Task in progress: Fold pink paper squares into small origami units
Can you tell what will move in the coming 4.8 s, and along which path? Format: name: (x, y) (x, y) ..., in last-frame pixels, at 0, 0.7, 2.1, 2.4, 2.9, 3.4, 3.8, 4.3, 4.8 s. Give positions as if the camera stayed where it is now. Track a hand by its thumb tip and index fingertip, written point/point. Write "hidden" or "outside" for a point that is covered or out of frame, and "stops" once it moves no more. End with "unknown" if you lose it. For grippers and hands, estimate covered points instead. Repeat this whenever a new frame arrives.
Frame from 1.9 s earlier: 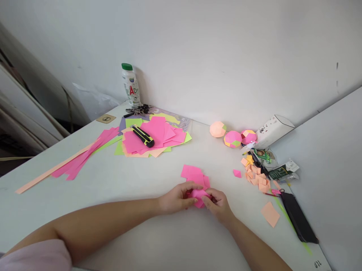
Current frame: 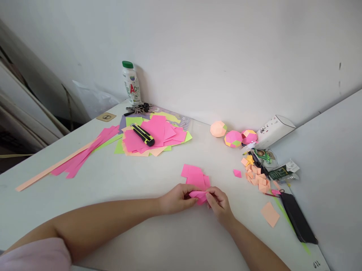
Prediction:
left hand: (199, 200)/(205, 201) (200, 199)/(201, 200) (200, 193)/(195, 197) (197, 193)/(194, 195) (195, 186)/(191, 187) (196, 200)/(194, 199) (197, 195)/(195, 193) (196, 200)/(193, 200) (196, 194)/(192, 194)
right hand: (207, 192)/(205, 199) (202, 198)/(198, 193) (203, 197)/(199, 198) (202, 197)/(199, 199) (205, 195)/(201, 197) (200, 198)/(197, 201) (203, 196)/(202, 201) (203, 198)/(205, 202) (204, 194)/(205, 201)

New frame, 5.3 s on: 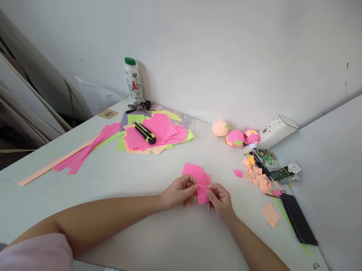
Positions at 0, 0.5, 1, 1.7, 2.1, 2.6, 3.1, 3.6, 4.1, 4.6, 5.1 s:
left hand: (200, 185)/(197, 185) (198, 184)/(194, 182) (195, 190)/(196, 191) (197, 195)/(204, 187) (198, 198)/(205, 188) (198, 196)/(203, 194) (198, 195)/(202, 196) (197, 196)/(202, 197) (197, 196)/(200, 199) (196, 196)/(197, 201) (196, 196)/(199, 199)
right hand: (208, 191)/(205, 191) (208, 191)/(203, 190) (202, 196)/(200, 192) (203, 198)/(206, 201) (203, 196)/(204, 202) (204, 197)/(205, 196) (205, 195)/(206, 192) (205, 195)/(206, 194) stops

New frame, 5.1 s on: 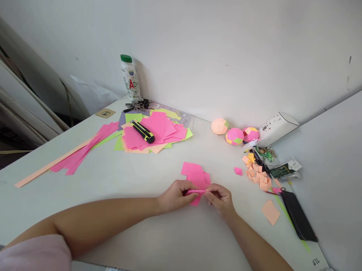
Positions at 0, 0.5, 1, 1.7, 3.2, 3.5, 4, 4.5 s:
left hand: (196, 195)/(199, 198) (196, 195)/(200, 197) (195, 194)/(199, 197) (199, 195)/(197, 199) (197, 196)/(196, 200) (193, 192)/(190, 193) (196, 196)/(196, 199) (195, 190)/(190, 191)
right hand: (206, 193)/(206, 195) (207, 194)/(208, 193) (212, 191)/(208, 190) (203, 196)/(200, 195) (200, 197)/(198, 199) (202, 195)/(202, 199) (201, 197)/(201, 199) (211, 189)/(212, 194)

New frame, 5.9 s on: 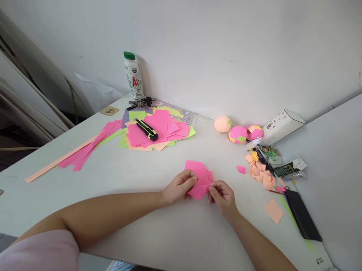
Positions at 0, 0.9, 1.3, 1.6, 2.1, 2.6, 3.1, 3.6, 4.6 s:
left hand: (198, 176)/(195, 181) (203, 186)/(202, 184) (203, 191)/(207, 184) (203, 188)/(207, 178) (203, 192)/(206, 181) (204, 195)/(205, 180) (204, 195)/(199, 195) (201, 196)/(208, 181) (201, 193)/(205, 184)
right hand: (211, 187)/(210, 190) (210, 188)/(209, 187) (208, 190)/(208, 184) (208, 190)/(205, 186) (207, 190)/(213, 199) (210, 188)/(210, 191) (213, 193)/(212, 193) (205, 197)/(205, 200) (206, 193)/(206, 198)

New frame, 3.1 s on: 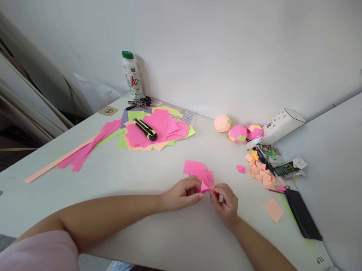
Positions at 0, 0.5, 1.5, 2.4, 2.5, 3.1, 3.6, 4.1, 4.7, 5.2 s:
left hand: (204, 195)/(199, 195) (201, 196)/(208, 181) (201, 193)/(205, 183) (202, 193)/(214, 188) (202, 194)/(214, 189) (201, 194)/(211, 193) (203, 193)/(208, 190) (201, 193)/(206, 195) stops
right hand: (213, 193)/(212, 193) (205, 197)/(205, 200) (206, 193)/(206, 197) (208, 191)/(206, 188) (208, 191)/(206, 188) (209, 191)/(208, 188) (210, 189)/(210, 188) stops

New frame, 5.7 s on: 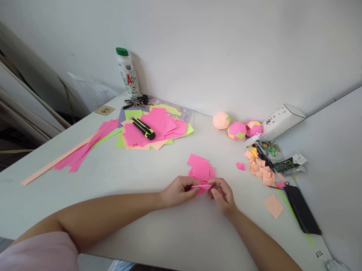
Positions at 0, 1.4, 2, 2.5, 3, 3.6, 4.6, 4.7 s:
left hand: (201, 191)/(204, 194) (202, 190)/(205, 194) (202, 190)/(203, 199) (200, 189)/(198, 199) (202, 191)/(201, 197) (200, 191)/(197, 198) (196, 192)/(193, 193) (197, 192)/(195, 194)
right hand: (213, 189)/(208, 184) (204, 192)/(200, 189) (204, 192)/(199, 190) (205, 191)/(200, 191) (204, 193)/(199, 193) (203, 193)/(201, 195) stops

